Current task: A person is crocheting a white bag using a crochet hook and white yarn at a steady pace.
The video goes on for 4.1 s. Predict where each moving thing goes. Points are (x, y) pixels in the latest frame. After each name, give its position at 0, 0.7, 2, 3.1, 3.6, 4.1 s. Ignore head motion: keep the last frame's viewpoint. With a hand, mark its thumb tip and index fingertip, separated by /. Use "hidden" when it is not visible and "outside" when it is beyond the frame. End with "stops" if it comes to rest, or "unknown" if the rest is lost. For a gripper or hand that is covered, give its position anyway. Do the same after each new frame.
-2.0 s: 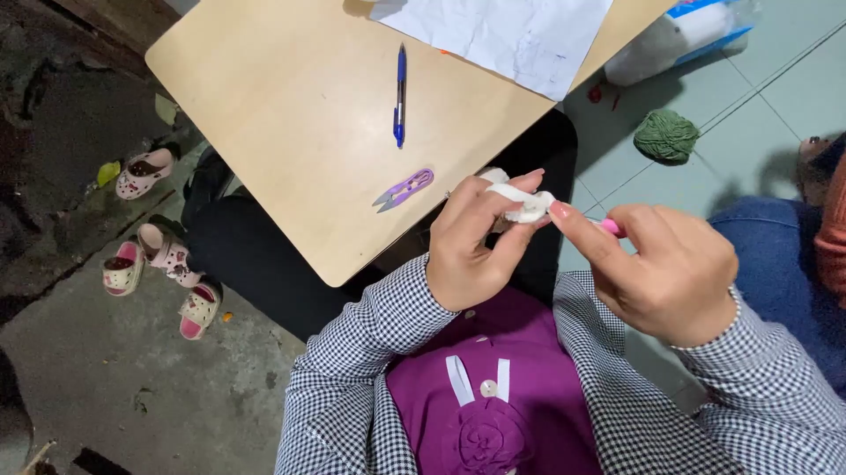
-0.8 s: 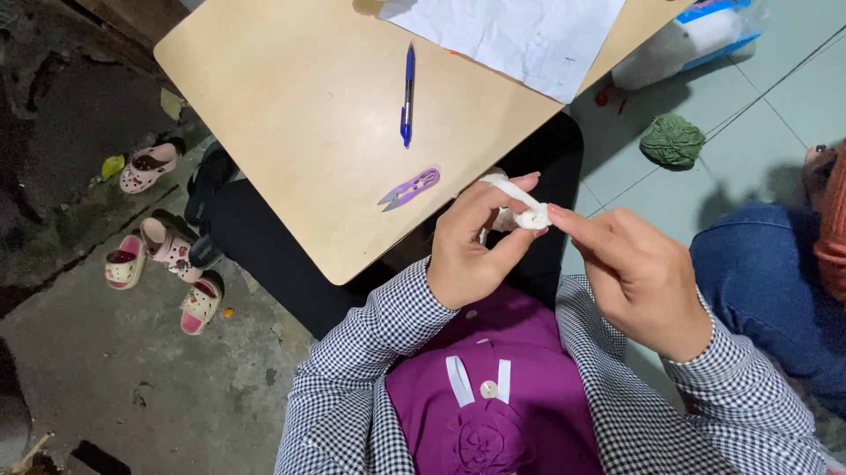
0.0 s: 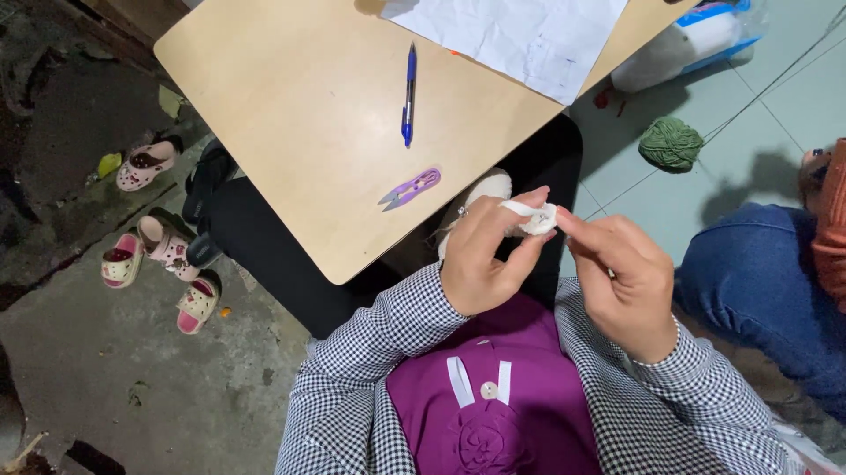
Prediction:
crochet hook with pink handle: (578, 235) (553, 227) hidden (582, 235) (581, 244) (593, 254)
white crocheted bag with strap: (524, 218) (521, 223) (530, 215) (522, 236) (527, 241) (531, 249)
left hand: (548, 230)/(542, 198) (539, 229)/(526, 173) (538, 229)/(561, 176) (565, 243)/(574, 214) (553, 251)/(562, 215) (548, 264)/(554, 260)
right hand: (578, 238)/(558, 216) (554, 237)/(553, 220) (637, 265)/(568, 222) (591, 249)/(585, 229) (589, 250)/(584, 244) (612, 265)/(605, 262)

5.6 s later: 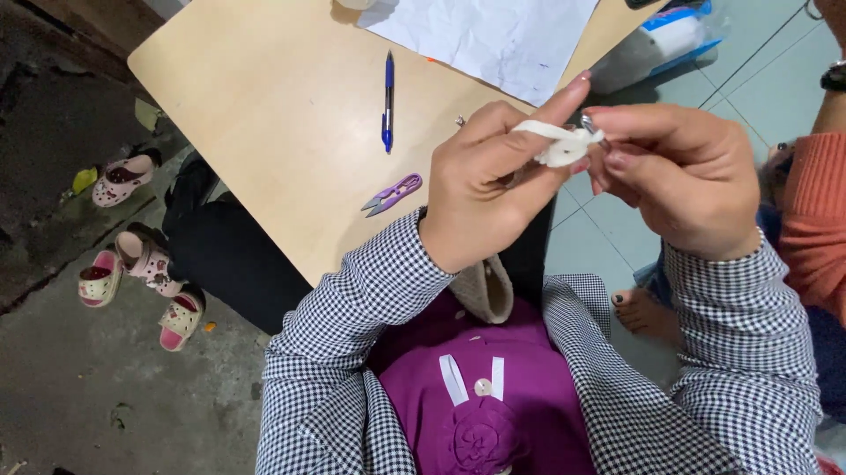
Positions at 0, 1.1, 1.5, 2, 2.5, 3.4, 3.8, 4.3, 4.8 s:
crochet hook with pink handle: (601, 142) (577, 158) (578, 186) (625, 209) (608, 212) hidden hidden hidden hidden
white crocheted bag with strap: (516, 224) (513, 213) (513, 226) (523, 207) (523, 197) (525, 203) (527, 201) (526, 198) (520, 197)
left hand: (575, 154)/(569, 99) (544, 180)/(552, 130) (545, 203)/(563, 171) (549, 209)/(564, 179) (556, 205)/(555, 162) (540, 206)/(532, 199) (542, 205)/(542, 202) (541, 200)/(552, 185) (530, 200)/(559, 152)
right hand: (609, 158)/(594, 121) (592, 175)/(578, 150) (609, 197)/(578, 186) (638, 217)/(573, 193) (610, 221)/(568, 187) (578, 213)/(565, 192) (585, 220)/(563, 190) (582, 217)/(562, 185) (594, 222)/(558, 193)

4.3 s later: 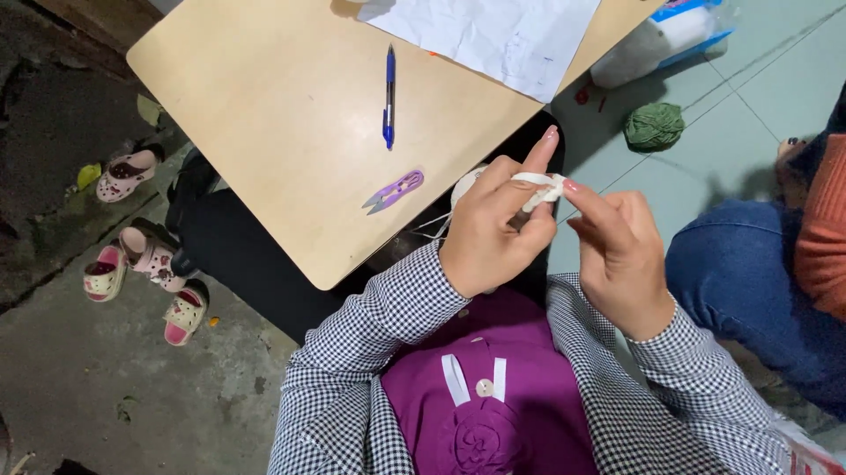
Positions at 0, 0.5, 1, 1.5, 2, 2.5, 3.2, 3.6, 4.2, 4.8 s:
crochet hook with pink handle: hidden hidden (587, 228) (591, 232) (576, 221) (582, 225) (597, 247) (605, 228) (696, 153) (822, 109)
white crocheted bag with strap: (526, 198) (520, 196) (508, 227) (507, 213) (513, 215) (517, 218) (510, 230) (520, 219) (572, 229) (589, 139)
left hand: (542, 200)/(553, 185) (530, 199)/(560, 151) (539, 227)/(561, 214) (551, 227)/(573, 170) (548, 225)/(553, 209) (552, 231)/(560, 220) (529, 246)/(546, 247) (570, 234)/(591, 211) (637, 182)/(660, 117) (561, 117)/(596, 83)
right hand: (584, 217)/(564, 184) (596, 222)/(560, 192) (600, 243)/(573, 211) (595, 239)/(567, 205) (581, 227)/(587, 204) (593, 235)/(588, 225) (626, 250)/(598, 246) (620, 234)/(605, 200) (732, 201)/(693, 152) (828, 131)/(837, 68)

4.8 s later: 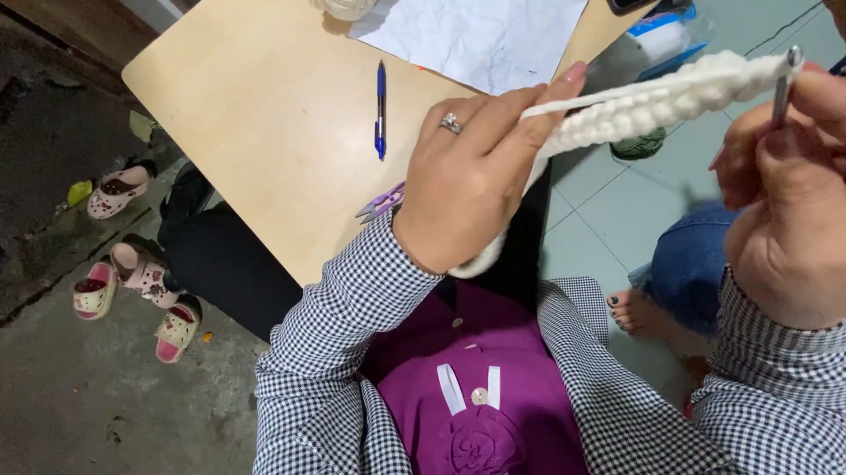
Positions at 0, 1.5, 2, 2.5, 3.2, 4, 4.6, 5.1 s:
crochet hook with pink handle: (780, 112) hidden hidden hidden (605, 193) (522, 198) (468, 246) (571, 245)
white crocheted bag with strap: (568, 145) (530, 155) (538, 242) (543, 285) (514, 248) (488, 247) (453, 259) (467, 259)
left hand: (542, 125)/(572, 92) (472, 250)/(508, 165) (400, 247)/(437, 208) (353, 261)/(334, 232) (501, 209)/(510, 190) (496, 236)/(477, 171) (448, 253)/(427, 179) (499, 265)/(505, 239)

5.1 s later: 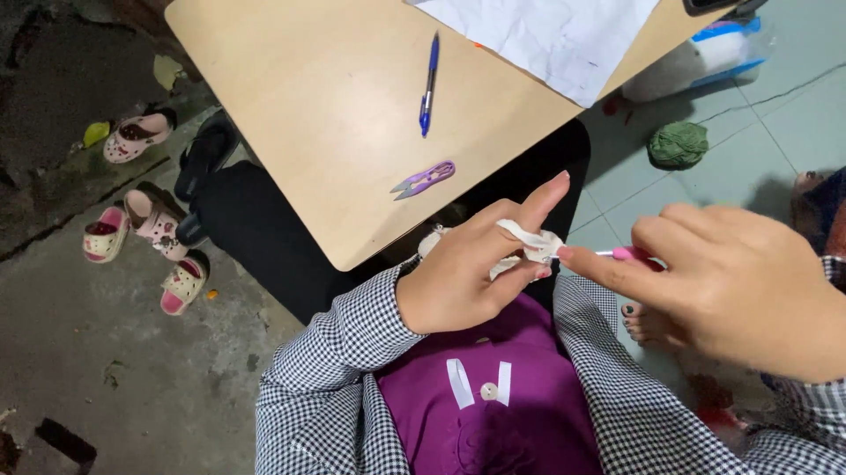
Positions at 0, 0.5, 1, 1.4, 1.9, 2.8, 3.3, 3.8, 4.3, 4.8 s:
crochet hook with pink handle: (621, 253) (636, 259) (570, 240) (567, 233) (567, 242) (566, 232) (575, 230) (589, 241) (562, 238) (610, 232)
white crocheted bag with strap: (509, 253) (484, 246) (505, 242) (515, 234) (527, 243) (541, 230) (538, 230) (521, 242) (526, 244) (547, 230)
left hand: (544, 264)/(556, 238) (572, 258)/(596, 202) (560, 240)/(524, 164) (549, 242)/(539, 234) (525, 217)/(527, 177) (530, 187)/(559, 193) (548, 181)/(570, 188) (572, 189)/(584, 205) (587, 189)/(584, 230) (575, 241)/(590, 191)
right hand: (638, 279)/(575, 248) (648, 259)/(594, 240) (576, 246)/(573, 226) (582, 242)/(574, 230) (572, 250)/(571, 223) (572, 241)/(571, 229) (603, 238)/(579, 226) (640, 256)/(599, 238) (601, 250)/(570, 227) (620, 245)/(595, 216)

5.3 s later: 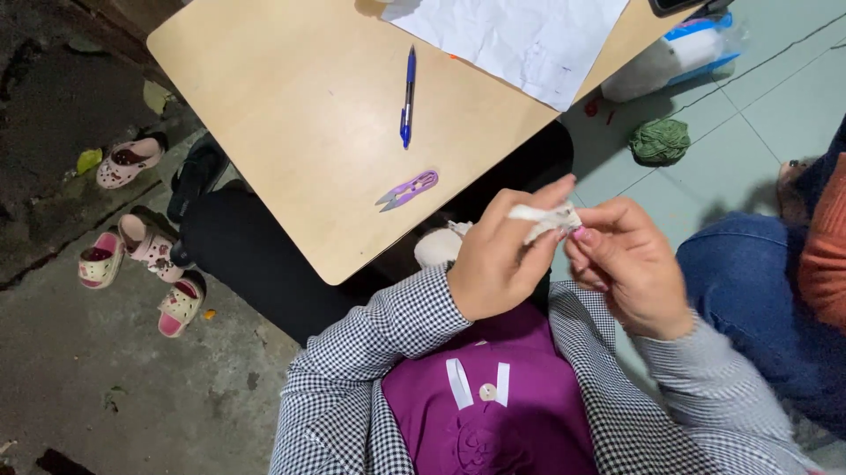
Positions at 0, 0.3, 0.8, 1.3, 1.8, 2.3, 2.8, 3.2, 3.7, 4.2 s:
crochet hook with pink handle: (578, 231) (572, 228) (581, 240) (584, 258) (570, 235) (563, 270) (596, 236) (636, 197) (581, 186) (582, 196)
white crocheted bag with strap: (496, 237) (514, 229) (516, 240) (513, 258) (518, 263) (519, 262) (552, 231) (560, 209) (519, 225) (521, 218)
left hand: (555, 231)/(564, 197) (544, 227)/(539, 213) (534, 255)/(521, 245) (525, 262)/(522, 261) (545, 257)/(569, 221) (530, 270)/(546, 206) (538, 216)/(543, 186) (549, 222)/(555, 156) (526, 255)/(496, 178) (497, 223)/(510, 219)
right hand: (582, 235)/(575, 217) (578, 234)/(586, 221) (611, 250)/(591, 244) (606, 267)/(593, 257) (581, 249)/(569, 226) (607, 271)/(573, 258) (616, 240)/(606, 220) (580, 205)/(580, 183) (552, 214)/(528, 181) (553, 206)/(540, 170)

